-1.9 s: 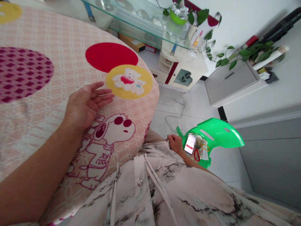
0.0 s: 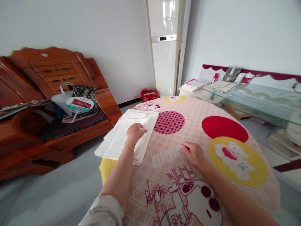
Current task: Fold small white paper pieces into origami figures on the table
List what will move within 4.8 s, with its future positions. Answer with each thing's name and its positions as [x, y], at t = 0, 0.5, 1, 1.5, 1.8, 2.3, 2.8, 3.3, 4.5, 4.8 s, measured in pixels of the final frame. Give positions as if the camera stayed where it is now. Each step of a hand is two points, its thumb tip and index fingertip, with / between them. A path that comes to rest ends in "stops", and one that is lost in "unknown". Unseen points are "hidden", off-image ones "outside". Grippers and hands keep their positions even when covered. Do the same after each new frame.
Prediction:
white printed paper sheet: [135, 127] [135, 127] [135, 127] [135, 127] [135, 127] [133, 135] [136, 129] [136, 129] [138, 131] [138, 131]
left hand: [145, 130]/[143, 129] [145, 132]/[143, 132] [143, 133]/[142, 133] [140, 132]/[140, 132] [145, 136]/[140, 130] [132, 159]/[136, 140] [147, 146]/[145, 137] [144, 141]/[144, 140] [145, 132]/[146, 135] [140, 130]/[141, 133]
right hand: [182, 146]/[187, 152] [182, 146]/[188, 152] [183, 146]/[189, 152] [183, 145]/[189, 152] [183, 145]/[189, 152] [184, 145]/[190, 151] [184, 145]/[191, 151] [184, 145]/[191, 151] [165, 161]/[172, 170] [153, 148]/[153, 148]

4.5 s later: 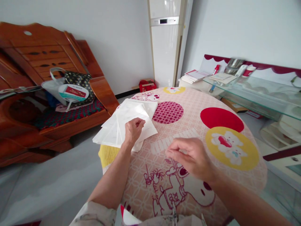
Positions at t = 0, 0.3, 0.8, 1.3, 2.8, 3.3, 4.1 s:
white printed paper sheet: [137, 121] [137, 121] [133, 121] [142, 110] [183, 136] [185, 139] [179, 133]
left hand: [144, 121]/[144, 124] [138, 119]/[139, 122] [127, 113]/[129, 115] [138, 118]/[140, 120] [176, 154]/[189, 147] [178, 145]/[172, 150] [183, 145]/[186, 136]
right hand: [164, 146]/[170, 155] [151, 137]/[151, 137] [142, 136]/[143, 140] [162, 121]/[161, 124] [223, 149]/[223, 136] [202, 145]/[200, 146] [190, 130]/[191, 133]

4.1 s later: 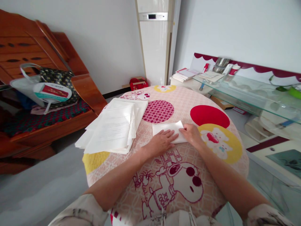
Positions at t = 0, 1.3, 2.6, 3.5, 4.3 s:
right hand: [180, 129]/[181, 132] [182, 130]/[181, 128] [182, 130]/[181, 129] [183, 130]/[182, 129] [181, 144]/[179, 149]

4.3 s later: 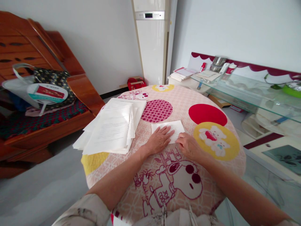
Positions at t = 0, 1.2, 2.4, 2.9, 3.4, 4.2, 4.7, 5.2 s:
white printed paper sheet: [169, 132] [169, 132] [168, 133] [169, 132] [165, 125] [169, 133] [167, 137] [168, 137]
right hand: [180, 143]/[178, 148] [179, 143]/[175, 144] [181, 144]/[174, 144] [188, 122]/[184, 122] [186, 117]/[181, 115] [183, 121]/[181, 117] [182, 124]/[177, 122] [179, 125]/[179, 126]

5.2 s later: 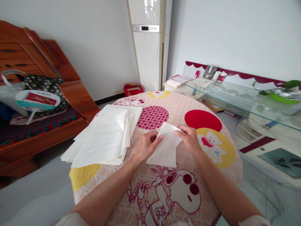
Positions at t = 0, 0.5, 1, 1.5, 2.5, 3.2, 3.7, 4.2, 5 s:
white printed paper sheet: [165, 145] [170, 155] [180, 167] [177, 166] [174, 167] [169, 171] [170, 174] [170, 171] [172, 154]
left hand: [162, 135]/[159, 142] [163, 130]/[171, 125] [158, 128]/[162, 131] [162, 131]/[158, 135] [163, 132]/[158, 136] [170, 136]/[164, 141] [171, 138]/[165, 142] [168, 138]/[162, 142] [165, 146]/[165, 135]
right hand: [175, 132]/[176, 133] [174, 138]/[171, 136] [176, 138]/[175, 137] [177, 137]/[177, 137] [177, 138]/[176, 139] [169, 135]/[171, 139] [168, 140]/[172, 143] [173, 142]/[174, 143] [183, 131]/[189, 135]

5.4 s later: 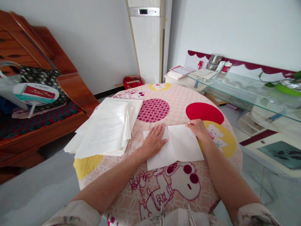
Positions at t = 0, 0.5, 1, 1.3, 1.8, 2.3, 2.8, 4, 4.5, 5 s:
white printed paper sheet: [173, 146] [173, 145] [176, 145] [185, 143] [189, 143] [201, 140] [190, 126] [172, 136] [171, 137] [169, 136]
white printed half sheet of paper: hidden hidden hidden [160, 148] [161, 148] [161, 148] [157, 131] [141, 117] stops
left hand: [165, 139]/[165, 128] [166, 139]/[164, 128] [165, 139]/[164, 128] [166, 139]/[164, 128] [166, 138]/[164, 128] [165, 137]/[163, 126] [147, 119]/[149, 120] [162, 142]/[167, 136] [162, 142]/[159, 146] [159, 137]/[155, 121]
right hand: [186, 125]/[193, 129] [190, 132]/[196, 137] [193, 135]/[196, 139] [195, 145]/[193, 139] [198, 148]/[195, 140] [209, 144]/[207, 140] [199, 132]/[201, 132] [182, 138]/[178, 138] [182, 141]/[185, 147] [180, 135]/[183, 141]

